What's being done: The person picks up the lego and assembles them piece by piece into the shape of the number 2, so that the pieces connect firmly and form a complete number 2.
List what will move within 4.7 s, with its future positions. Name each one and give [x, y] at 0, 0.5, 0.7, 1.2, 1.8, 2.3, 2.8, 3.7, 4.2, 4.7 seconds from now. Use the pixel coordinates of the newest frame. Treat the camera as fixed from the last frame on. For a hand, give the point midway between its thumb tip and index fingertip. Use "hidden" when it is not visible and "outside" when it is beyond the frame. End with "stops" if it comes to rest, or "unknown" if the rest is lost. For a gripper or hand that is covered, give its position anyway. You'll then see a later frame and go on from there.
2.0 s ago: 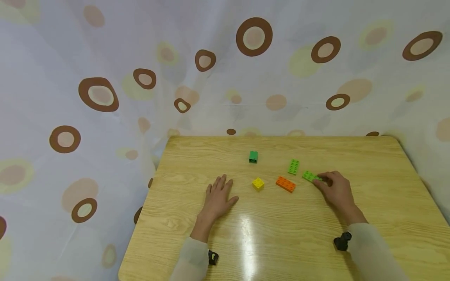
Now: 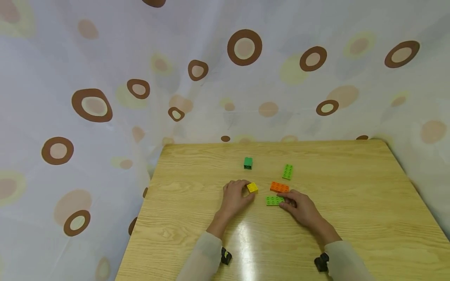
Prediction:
yellow square lego brick: [252, 187] [254, 190] [255, 189] [271, 191] [271, 194] [270, 195] stops
left hand: [257, 186] [259, 188] [261, 188] [276, 190] [276, 193] stops
right hand: [281, 198] [281, 198] [281, 198] [281, 198] [281, 199] [282, 199] [282, 198] [281, 199] [282, 199] [290, 184]

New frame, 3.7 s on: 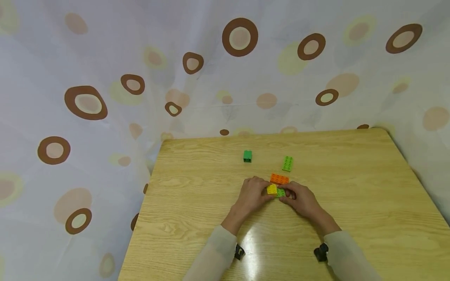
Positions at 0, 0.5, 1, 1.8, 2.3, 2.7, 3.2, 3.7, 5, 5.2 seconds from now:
orange long lego brick: [280, 179] [280, 179] [280, 179] [279, 178] [281, 181] [278, 185] [276, 188] stops
right hand: [281, 191] [282, 191] [290, 177] [279, 176] [281, 180] [278, 184] [276, 187] stops

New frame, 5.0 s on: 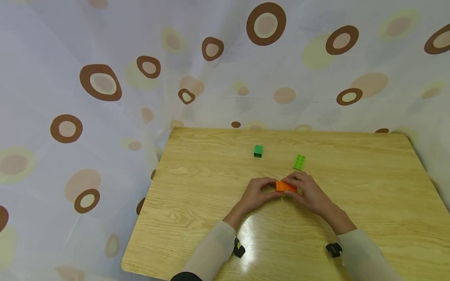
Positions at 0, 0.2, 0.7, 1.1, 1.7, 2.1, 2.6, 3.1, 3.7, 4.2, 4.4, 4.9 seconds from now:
orange long lego brick: [286, 187] [286, 186] [286, 187] [286, 187] [285, 187] [284, 186] [284, 187] [283, 186] [267, 186] stops
dark green square lego brick: [258, 151] [258, 151] [258, 151] [258, 151] [258, 151] [258, 151] [258, 151] [258, 151] [258, 151] [258, 151] [258, 151] [266, 157]
left hand: [284, 187] [283, 187] [284, 186] [283, 186] [283, 187] [283, 186] [283, 186] [280, 186] [253, 181] stops
right hand: [286, 185] [286, 185] [287, 185] [286, 185] [286, 185] [285, 185] [285, 185] [283, 186] [277, 167] [267, 156] [265, 155] [271, 158]

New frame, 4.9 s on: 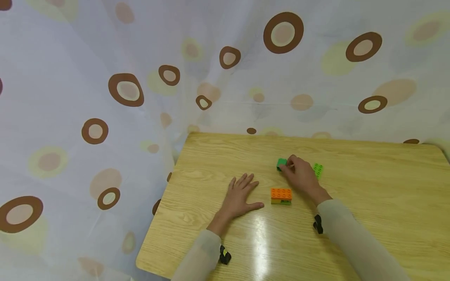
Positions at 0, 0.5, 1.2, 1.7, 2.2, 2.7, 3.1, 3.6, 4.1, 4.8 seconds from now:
dark green square lego brick: [281, 164] [285, 167] [301, 175] [301, 177] [295, 186] [288, 189] stops
right hand: [286, 165] [288, 162] [301, 174] [303, 175] [299, 185] [292, 188] stops

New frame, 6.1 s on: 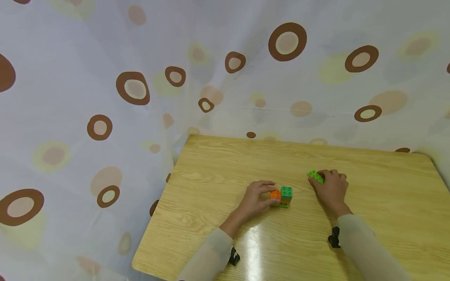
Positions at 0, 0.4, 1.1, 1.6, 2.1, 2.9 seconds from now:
light green flat lego plate: [316, 177] [308, 172] [293, 175] [284, 188] stops
right hand: [316, 174] [306, 170] [291, 175] [284, 188] stops

